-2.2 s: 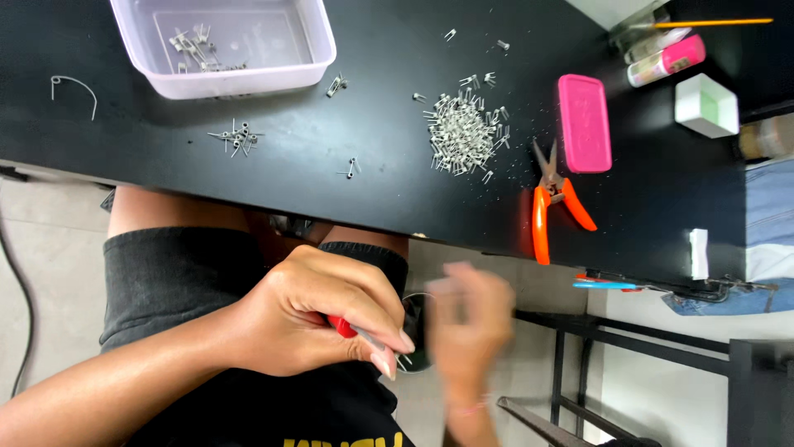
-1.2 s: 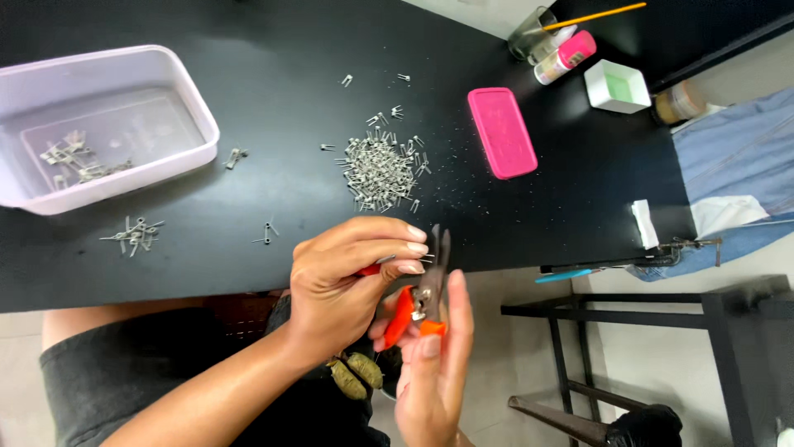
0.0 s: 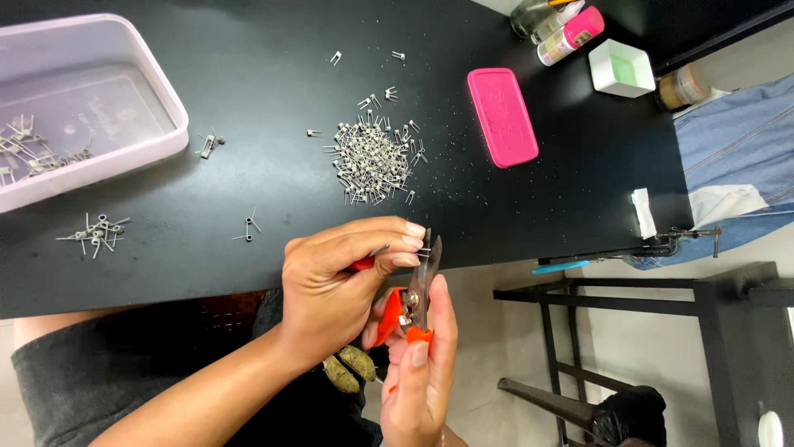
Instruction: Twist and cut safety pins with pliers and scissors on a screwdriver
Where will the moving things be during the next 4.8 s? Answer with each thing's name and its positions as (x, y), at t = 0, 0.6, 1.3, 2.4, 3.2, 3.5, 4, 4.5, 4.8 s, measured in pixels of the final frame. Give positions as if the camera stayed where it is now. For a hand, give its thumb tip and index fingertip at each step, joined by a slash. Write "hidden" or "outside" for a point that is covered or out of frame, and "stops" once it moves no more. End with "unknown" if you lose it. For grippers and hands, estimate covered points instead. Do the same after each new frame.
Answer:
red and black screwdriver: (365, 262) (355, 232) (167, 308) (215, 419) (235, 397) (213, 359) (216, 357) (218, 355) (228, 355)
orange-handled scissors: (412, 308) (459, 285) (472, 198) stops
pliers with yellowish wrapped handles: (344, 360) (344, 360) (344, 360) (344, 360) (344, 360) (337, 356) (367, 365) stops
small coiled metal pin: (423, 252) (413, 224) hidden hidden hidden hidden hidden hidden hidden
small coiled metal pin: (247, 237) (247, 237) hidden (330, 353) (325, 354) (301, 322) (308, 310) (299, 313) (315, 310)
left hand: (403, 248)/(409, 256) (404, 225)/(406, 217) (218, 276)/(242, 250) (242, 407)/(257, 392) (291, 383)/(282, 379) (271, 331)/(283, 348) (276, 322)/(287, 336) (266, 325)/(282, 330) (275, 328)/(289, 327)
right hand: (420, 348)/(438, 284) (462, 312)/(494, 255) (328, 230)/(317, 218) (323, 372)/(325, 359) (330, 364)/(353, 350) (312, 366)/(315, 332) (367, 369)/(359, 345) (360, 375)/(375, 364) (353, 379)/(368, 372)

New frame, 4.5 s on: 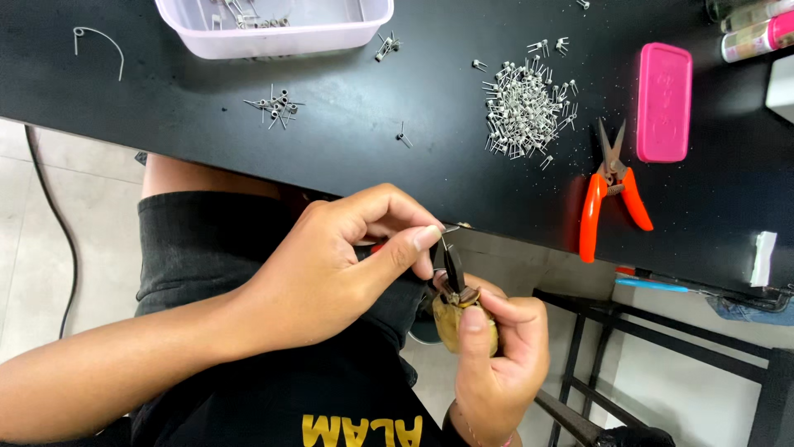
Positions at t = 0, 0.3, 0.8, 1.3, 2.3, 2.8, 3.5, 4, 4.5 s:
red and black screwdriver: (377, 248) (382, 251) (386, 252) (380, 239) (373, 266) (373, 269) (382, 262) (397, 241) (396, 244)
small coiled metal pin: (443, 236) (444, 239) (445, 242) (428, 229) (440, 243) (445, 253) (444, 249) (444, 236) (445, 237)
left hand: (432, 235)/(436, 246) (436, 241)/(439, 245) (438, 242)/(438, 248) (415, 237)/(417, 213) (424, 248)/(437, 247) (430, 250)/(435, 266) (428, 250)/(439, 254) (436, 238)/(439, 223) (443, 246)/(438, 213)
right hand: (473, 313)/(484, 309) (467, 315)/(480, 313) (468, 317)/(480, 318) (471, 314)/(482, 312) (453, 317)/(469, 312) (474, 317)/(478, 305) (466, 320)/(475, 316) (457, 316)/(475, 324) (458, 323)/(473, 330)

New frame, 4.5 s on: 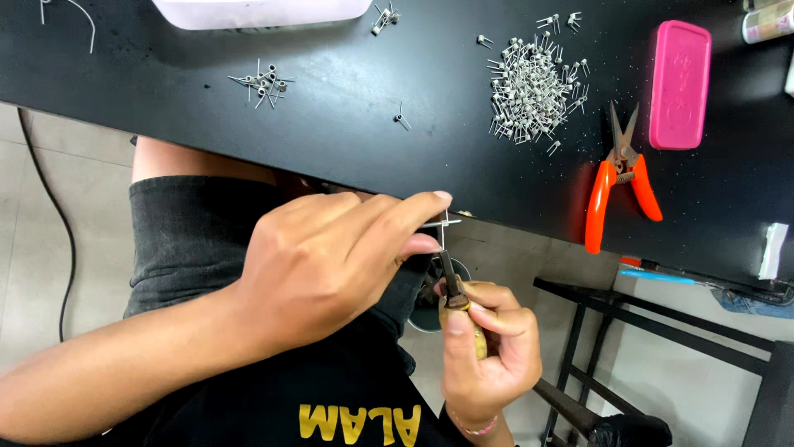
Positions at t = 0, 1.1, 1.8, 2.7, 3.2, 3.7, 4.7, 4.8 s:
red and black screwdriver: (391, 231) (398, 273) (398, 251) (393, 251) (397, 255) (390, 254) (389, 249) (392, 247)
small coiled metal pin: (444, 223) (440, 258) (445, 247) (439, 244) (444, 247) (439, 243) (441, 245) (445, 247)
left hand: (441, 233)/(436, 198) (416, 246)/(445, 268) (419, 259)/(445, 231) (419, 249)/(437, 240) (437, 265)/(431, 247) (415, 229)/(444, 250) (429, 244)/(432, 212) (437, 250)/(433, 236)

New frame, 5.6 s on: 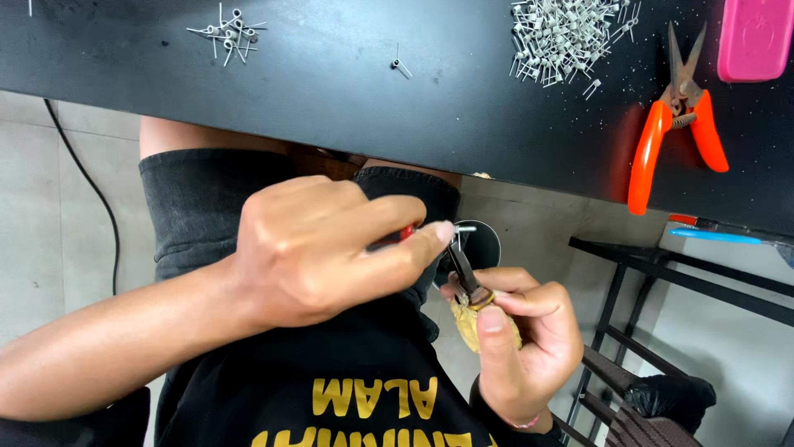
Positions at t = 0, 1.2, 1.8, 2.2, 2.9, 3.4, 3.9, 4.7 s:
red and black screwdriver: (404, 232) (381, 305) (378, 301) (370, 294) (351, 280) (357, 256) (365, 256) (366, 267)
pliers with yellowish wrapped handles: (478, 304) (453, 335) (484, 335) (480, 331) (457, 322) (456, 320) (446, 322) (458, 317)
small coiled metal pin: (455, 232) (408, 325) (410, 324) (418, 311) (444, 293) (442, 261) (448, 256) (450, 262)
left hand: (432, 216)/(423, 234) (400, 328)/(399, 326) (401, 315)/(406, 321) (404, 305)/(420, 309) (424, 299)/(412, 309) (420, 267)/(423, 270) (435, 256)/(424, 275) (428, 269)/(423, 273)
right hand: (487, 314)/(502, 313) (464, 362)/(470, 350) (489, 354)/(509, 343) (498, 351)/(503, 341) (477, 346)/(489, 329) (469, 341)/(489, 328) (459, 342)/(480, 330) (473, 337)/(493, 324)

